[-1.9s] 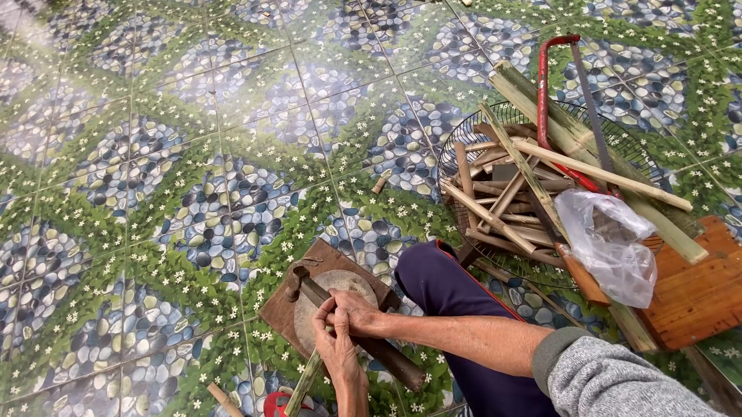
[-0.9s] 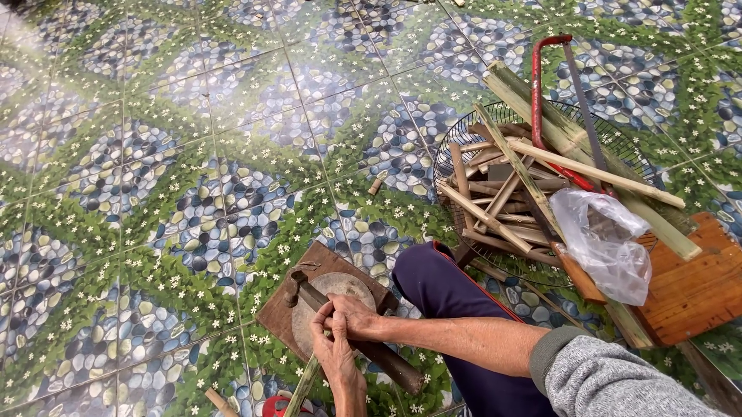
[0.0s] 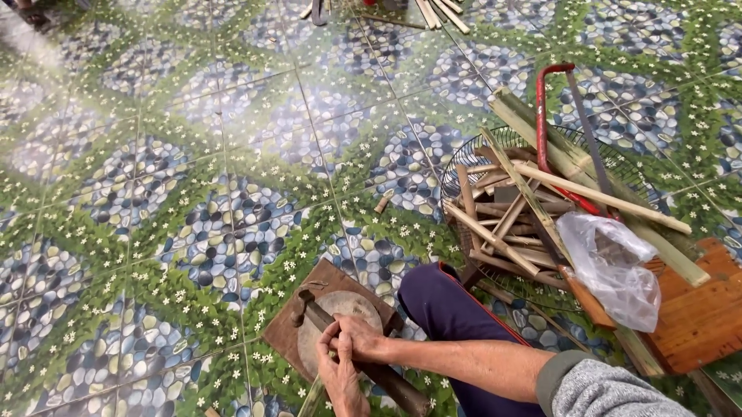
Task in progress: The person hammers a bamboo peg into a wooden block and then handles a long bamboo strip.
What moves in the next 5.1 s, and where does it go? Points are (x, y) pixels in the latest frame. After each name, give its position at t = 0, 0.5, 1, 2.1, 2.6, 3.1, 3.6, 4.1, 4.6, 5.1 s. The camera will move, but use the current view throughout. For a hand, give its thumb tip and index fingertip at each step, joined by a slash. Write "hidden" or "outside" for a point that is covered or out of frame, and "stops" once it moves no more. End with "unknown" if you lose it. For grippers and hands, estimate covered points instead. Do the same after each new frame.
right hand: (330, 342)/(332, 338) (328, 344)/(331, 325) (327, 342)/(333, 322) (329, 345)/(330, 318) (330, 345)/(333, 339) (329, 345)/(335, 344) (327, 346)/(330, 329) (331, 344)/(337, 343) (328, 346)/(333, 317) (328, 347)/(331, 330)

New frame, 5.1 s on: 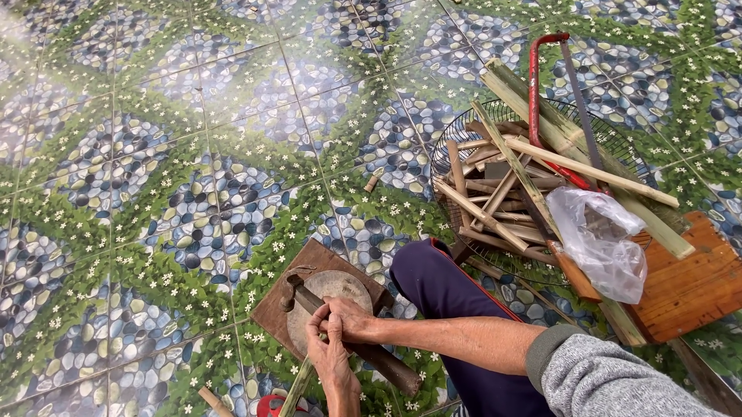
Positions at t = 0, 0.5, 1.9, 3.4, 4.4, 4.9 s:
claw hammer with wooden handle: (351, 334) (352, 334) (352, 334) (353, 337) (352, 282) (357, 296)
left hand: (331, 313)/(326, 308) (331, 314)/(327, 308) (332, 314)/(328, 307) (336, 313)/(327, 306) (266, 339)/(258, 334) (201, 387)/(194, 383)
right hand: (319, 326)/(322, 310) (321, 325)/(329, 325) (320, 325)/(325, 318) (326, 311)/(333, 304) (329, 277)/(331, 275) (332, 295)/(335, 293)

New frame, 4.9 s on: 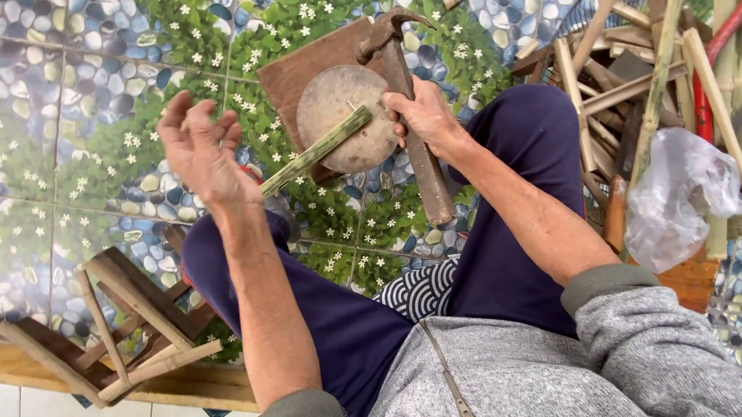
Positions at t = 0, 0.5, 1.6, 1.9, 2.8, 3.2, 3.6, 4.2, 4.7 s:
claw hammer with wooden handle: (409, 114) (404, 125) (412, 128) (400, 134) (400, 129) (401, 136) (415, 102) (428, 93) (421, 103)
left hand: (196, 107)/(186, 99) (242, 94)/(235, 82) (247, 103)/(250, 85) (252, 97)/(255, 84) (274, 98)/(271, 88) (279, 105)/(272, 90) (310, 103)/(306, 92) (342, 139)/(333, 121) (333, 147)/(342, 130)
right hand: (382, 95)/(385, 96) (374, 111)/(379, 106) (383, 112)/(383, 111) (366, 108)/(369, 108) (373, 107)/(377, 109) (368, 111)/(382, 117) (389, 87)/(391, 86) (402, 72)/(405, 72) (395, 81)/(397, 80)

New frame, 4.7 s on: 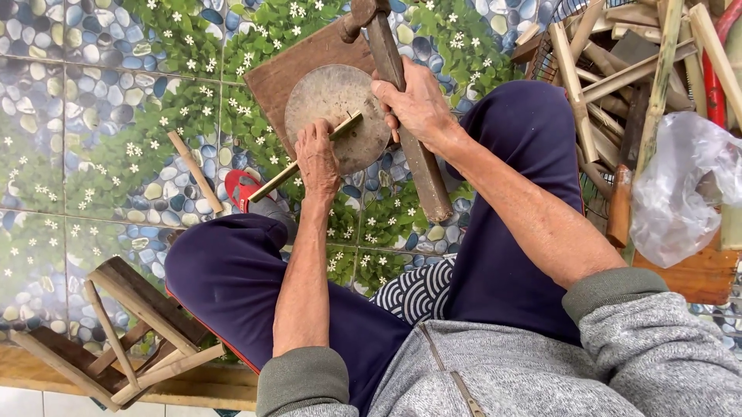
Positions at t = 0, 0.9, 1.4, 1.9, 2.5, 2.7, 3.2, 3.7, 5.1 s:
claw hammer with wooden handle: (402, 104) (392, 125) (390, 124) (391, 128) (391, 133) (390, 133) (386, 131) (383, 128) (390, 124)
left hand: (323, 151)/(331, 133) (328, 125)/(335, 110) (329, 124)/(331, 103) (332, 118)/(331, 97) (330, 118)/(332, 98) (331, 117)/(333, 99) (333, 118)/(333, 106) (332, 118)/(334, 107) (329, 123)/(334, 106)
right hand: (373, 84)/(375, 82) (365, 115)/(374, 112) (364, 114)/(372, 114) (361, 120)/(370, 117) (362, 123)/(373, 118) (359, 123)/(373, 116) (360, 125)/(371, 117) (355, 124)/(367, 114) (359, 118)/(370, 115)

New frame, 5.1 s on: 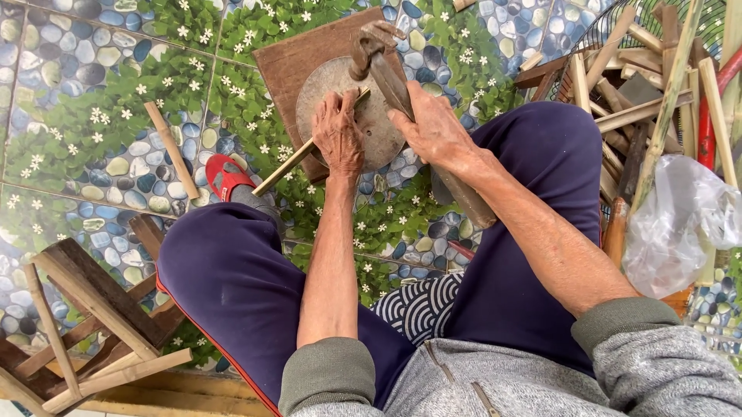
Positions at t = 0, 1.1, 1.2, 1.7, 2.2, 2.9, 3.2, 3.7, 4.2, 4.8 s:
claw hammer with wooden handle: (422, 123) (414, 124) (413, 119) (415, 124) (415, 124) (416, 125) (418, 122) (420, 122) (438, 117) (397, 127)
short split bamboo piece with peg: (312, 142) (312, 143) (312, 143) (311, 143) (310, 142) (310, 142) (309, 141) (312, 142) (311, 139) (273, 127)
left hand: (345, 113)/(354, 96) (351, 112)/(350, 101) (352, 112)/(350, 106) (345, 109)/(354, 95) (349, 112)/(351, 92) (350, 110)/(349, 87) (353, 113)/(354, 96) (360, 112)/(350, 92) (309, 157)/(324, 117) (259, 125)/(251, 107)
right hand: (390, 111)/(401, 110) (385, 114)/(400, 112) (385, 109)/(400, 107) (386, 114)/(401, 110) (385, 117)/(399, 113) (386, 116)/(402, 118) (387, 111)/(399, 110) (388, 111)/(404, 114) (418, 98)/(416, 94) (367, 127)/(381, 119)

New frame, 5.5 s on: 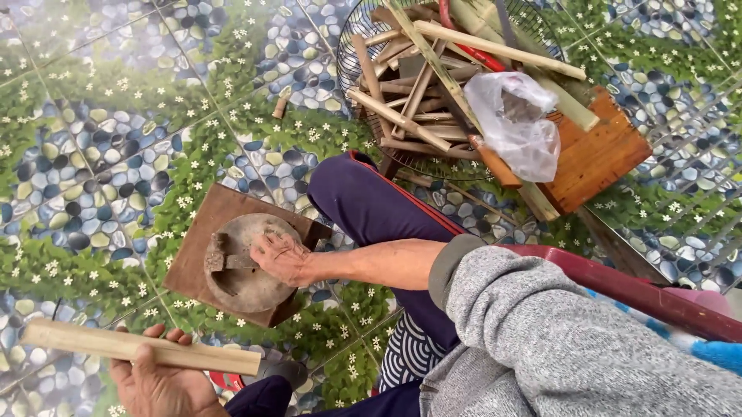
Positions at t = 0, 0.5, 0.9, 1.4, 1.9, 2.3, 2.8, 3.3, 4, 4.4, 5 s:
short split bamboo piece with peg: (141, 347) (153, 340) (164, 337) (151, 344) (128, 360) (131, 364) (133, 361) (147, 350) (128, 376) (123, 387) (72, 416)
long green bamboo strip: (449, 85) (449, 85) (443, 96) (358, 154) (320, 293) (312, 309) (300, 322) (302, 314) (300, 326) (286, 340) (249, 359)
left hand: (150, 344)/(123, 333) (155, 338)/(137, 330) (157, 336)/(140, 327) (98, 368)/(142, 327) (96, 379)/(97, 354) (96, 382)/(100, 362) (94, 384)/(86, 351) (107, 376)/(98, 343) (88, 406)/(80, 364) outside/(70, 378) outside/(24, 406)
right hand: (275, 266)/(265, 258) (422, 94)/(422, 63) (443, 102)/(439, 85) (366, 169)/(340, 147) (319, 305)/(286, 292) (310, 314)/(276, 304) (304, 331)/(279, 313) (301, 337)/(265, 329) (202, 344)/(196, 342) (179, 380)/(179, 381) (163, 389)/(156, 404)

